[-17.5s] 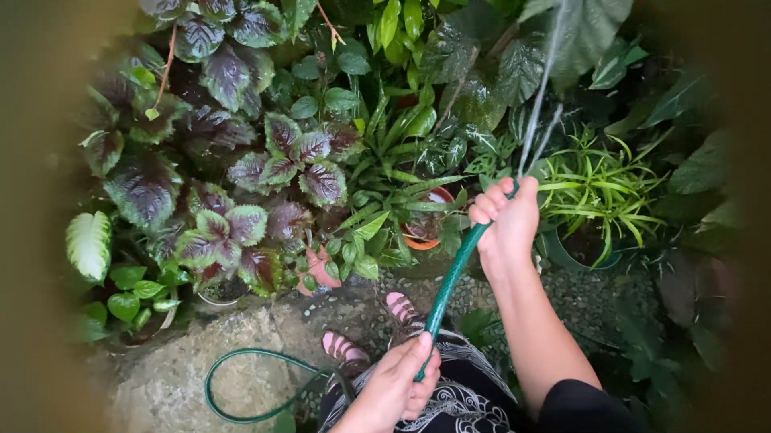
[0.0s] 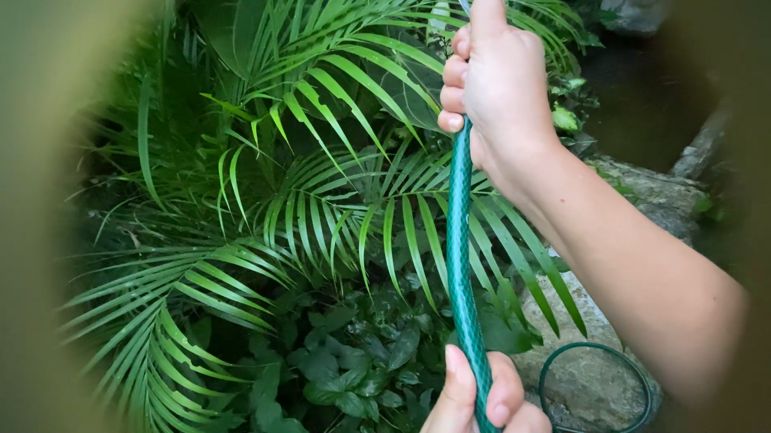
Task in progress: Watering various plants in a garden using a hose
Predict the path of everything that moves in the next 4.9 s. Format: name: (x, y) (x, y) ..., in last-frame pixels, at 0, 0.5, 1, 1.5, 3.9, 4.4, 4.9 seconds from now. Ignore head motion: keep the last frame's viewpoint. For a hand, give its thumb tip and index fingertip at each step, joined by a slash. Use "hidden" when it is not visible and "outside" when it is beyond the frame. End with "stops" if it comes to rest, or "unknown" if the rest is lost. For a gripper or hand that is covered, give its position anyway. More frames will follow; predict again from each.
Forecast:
green garden hose: (459, 247) (432, 215) (408, 196) (435, 166) (359, 282) (399, 173) (438, 61)
right hand: outside/(472, 54) outside/(443, 3) outside outside unknown

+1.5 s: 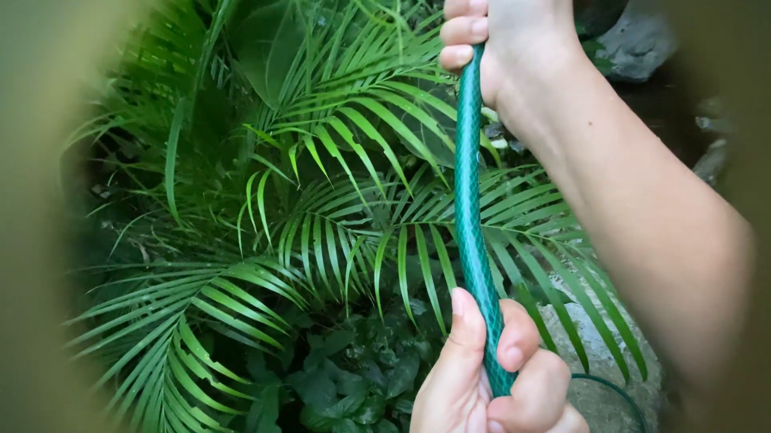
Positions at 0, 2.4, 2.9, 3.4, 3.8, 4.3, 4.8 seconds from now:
green garden hose: (467, 204) (393, 305) (433, 208) (473, 113) (481, 83) (509, 81) (496, 88)
left hand: (464, 299)/(509, 368) (380, 336)/(404, 397) (423, 282)/(457, 338) (483, 196)/(538, 234) (496, 150)/(558, 181) (512, 132)/(567, 160) (502, 132)/(556, 154)

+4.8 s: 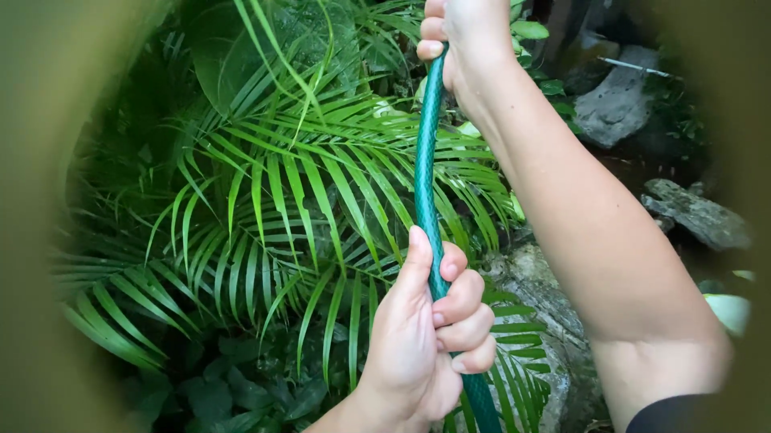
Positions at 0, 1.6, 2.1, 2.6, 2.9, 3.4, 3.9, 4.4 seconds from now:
green garden hose: (424, 174) (352, 350) (267, 400) (237, 408) (244, 397) (220, 419) (307, 402) (465, 389)
right hand: outside (369, 202)/(367, 221) (292, 261)/(286, 279) (262, 262)/(253, 277) (261, 253)/(251, 269) (253, 262)/(242, 276) (337, 230)/(334, 247) (454, 259)/(460, 272)

